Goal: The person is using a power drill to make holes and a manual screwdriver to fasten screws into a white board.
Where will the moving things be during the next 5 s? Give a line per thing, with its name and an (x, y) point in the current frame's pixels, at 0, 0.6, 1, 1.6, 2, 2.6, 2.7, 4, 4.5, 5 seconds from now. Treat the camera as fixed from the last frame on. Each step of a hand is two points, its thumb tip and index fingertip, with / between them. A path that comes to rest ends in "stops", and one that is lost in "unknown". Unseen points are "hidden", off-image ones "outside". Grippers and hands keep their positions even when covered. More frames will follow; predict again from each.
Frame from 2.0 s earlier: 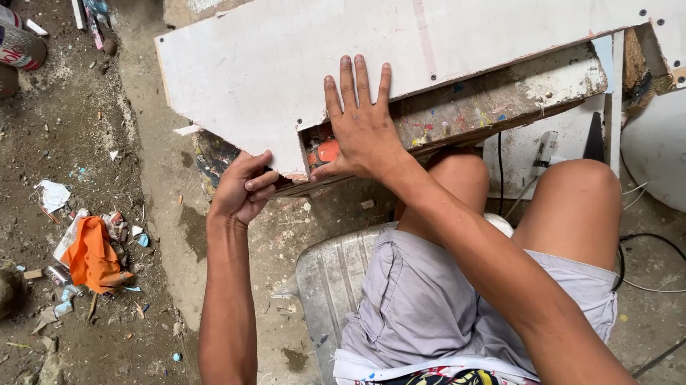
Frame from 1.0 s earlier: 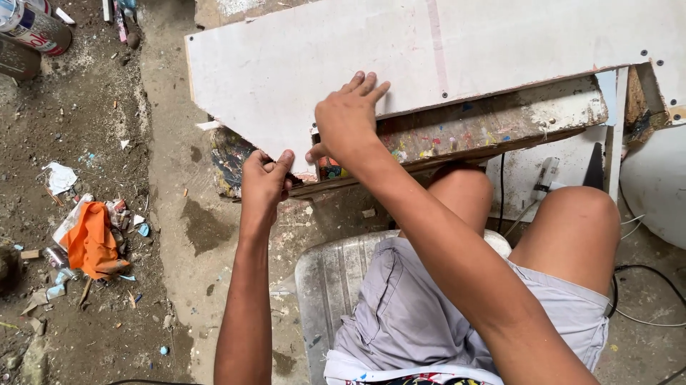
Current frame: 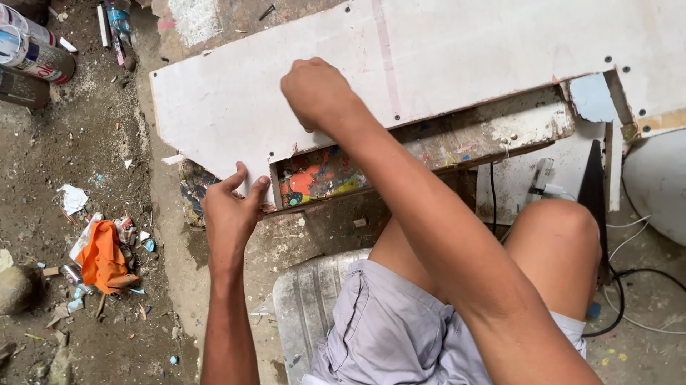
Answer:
teal corded power drill: hidden outside outside outside outside outside outside hidden hidden (317, 111)
left hand: (269, 181)/(241, 171) (275, 178)/(248, 173) (254, 181)/(246, 167) (253, 181)/(244, 164) (252, 187)/(241, 165) (256, 183)/(243, 161) (256, 189)/(243, 167) (266, 183)/(250, 161) (254, 177)/(221, 147) (254, 187)/(222, 156)
right hand: (317, 109)/(304, 100) outside outside unknown

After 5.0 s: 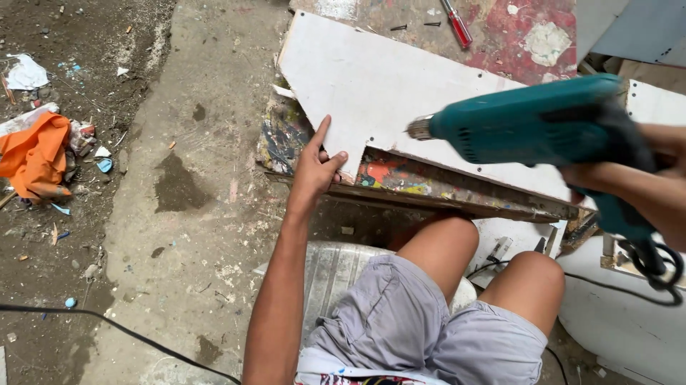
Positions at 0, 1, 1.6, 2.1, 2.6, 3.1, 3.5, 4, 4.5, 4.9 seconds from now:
teal corded power drill: (541, 126) (433, 103) (406, 94) (397, 75) (406, 76) (367, 89) (373, 85) (375, 87) (379, 83) (384, 83)
right hand: (543, 163)/(549, 154) (447, 125)/(453, 134) (410, 118)/(431, 117) (387, 94)/(405, 91) (406, 96)/(418, 94) (381, 112)/(391, 92) (388, 108)/(398, 84) (391, 107)/(394, 78) (392, 106)/(391, 74) (394, 108)/(393, 83)

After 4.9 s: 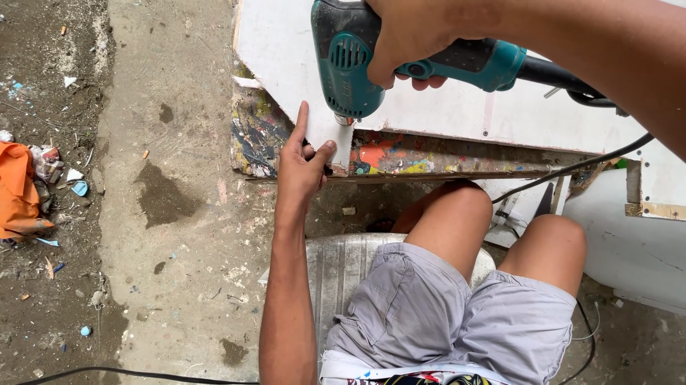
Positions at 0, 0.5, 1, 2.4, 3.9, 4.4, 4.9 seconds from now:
teal corded power drill: (362, 53) (365, 56) (371, 61) (401, 109) (366, 138) (371, 132) (370, 133)
right hand: (380, 83)/(373, 51) (384, 84)/(376, 44) (392, 92)/(386, 52) (416, 142)/(414, 120) (395, 167)/(402, 133) (388, 161)/(410, 133) (389, 166)/(412, 132)

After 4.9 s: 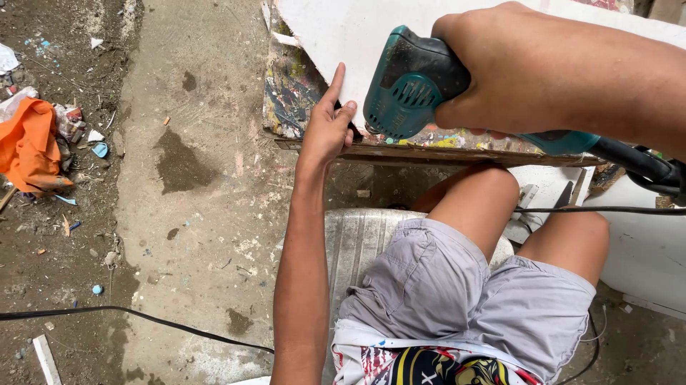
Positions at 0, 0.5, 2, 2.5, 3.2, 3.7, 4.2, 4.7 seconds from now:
teal corded power drill: (420, 83) (411, 80) (414, 78) (412, 81) (408, 82) (445, 81) (597, 4) outside
left hand: (351, 108)/(336, 63) (353, 108)/(348, 70) (354, 106)/(356, 77) (352, 107)/(354, 79) (353, 108)/(355, 79) (352, 104)/(355, 78) (351, 106)/(353, 77) (353, 103)/(350, 82)
right hand: (437, 117)/(464, 85) (436, 114)/(464, 87) (442, 107)/(459, 80) (436, 114)/(453, 83) (425, 121)/(448, 81) (445, 119)/(455, 92) (527, 70)/(527, 34) outside

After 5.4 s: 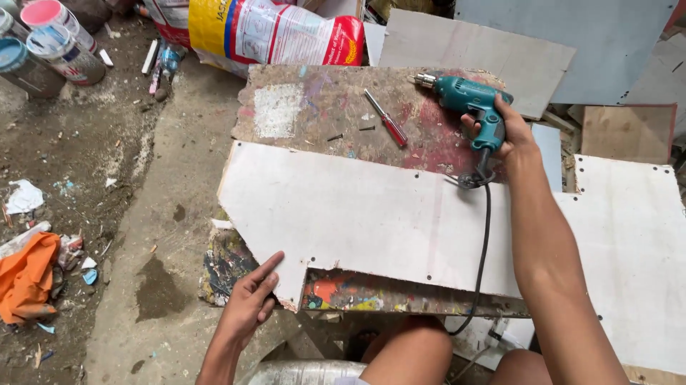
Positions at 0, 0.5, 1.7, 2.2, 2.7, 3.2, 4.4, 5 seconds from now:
teal corded power drill: (472, 98) (479, 133) stops
red-handled screwdriver: (387, 120) (387, 120) (310, 225) (312, 220) (312, 221) stops
left hand: (277, 275)/(280, 252) (277, 273)/(280, 249) (266, 280)/(270, 261) outside outside outside outside outside
right hand: (495, 93)/(484, 101) (480, 95)/(491, 101) (317, 243)/(338, 228) (312, 243)/(337, 235) (309, 242)/(335, 233) (308, 243)/(340, 235) (316, 247)/(337, 235) (316, 246)/(338, 237)

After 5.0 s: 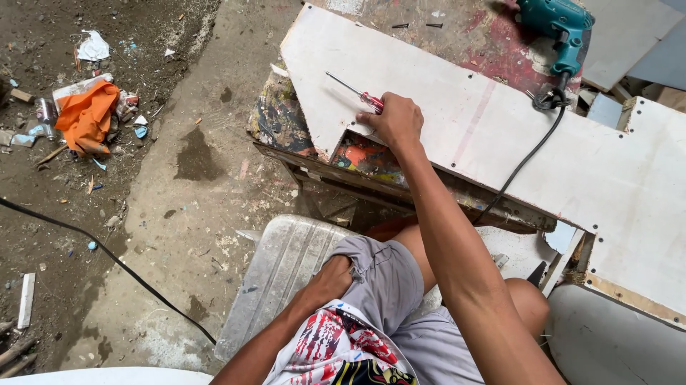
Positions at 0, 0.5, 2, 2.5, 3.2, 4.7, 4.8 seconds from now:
small black screw: hidden hidden hidden hidden (320, 215) (343, 115) (345, 116)
left hand: (363, 273)/(358, 285) (351, 273)/(349, 279) (334, 292)/(337, 307) (336, 277)/(335, 290) (318, 222)/(320, 212) (347, 115)/(344, 122) (346, 116)/(344, 122)
right hand: (358, 117)/(380, 117) (358, 118)/(379, 117) (352, 114)/(381, 118) (352, 113)/(383, 118) (354, 117)/(380, 118) (355, 114)/(382, 114) (365, 103)/(384, 105)

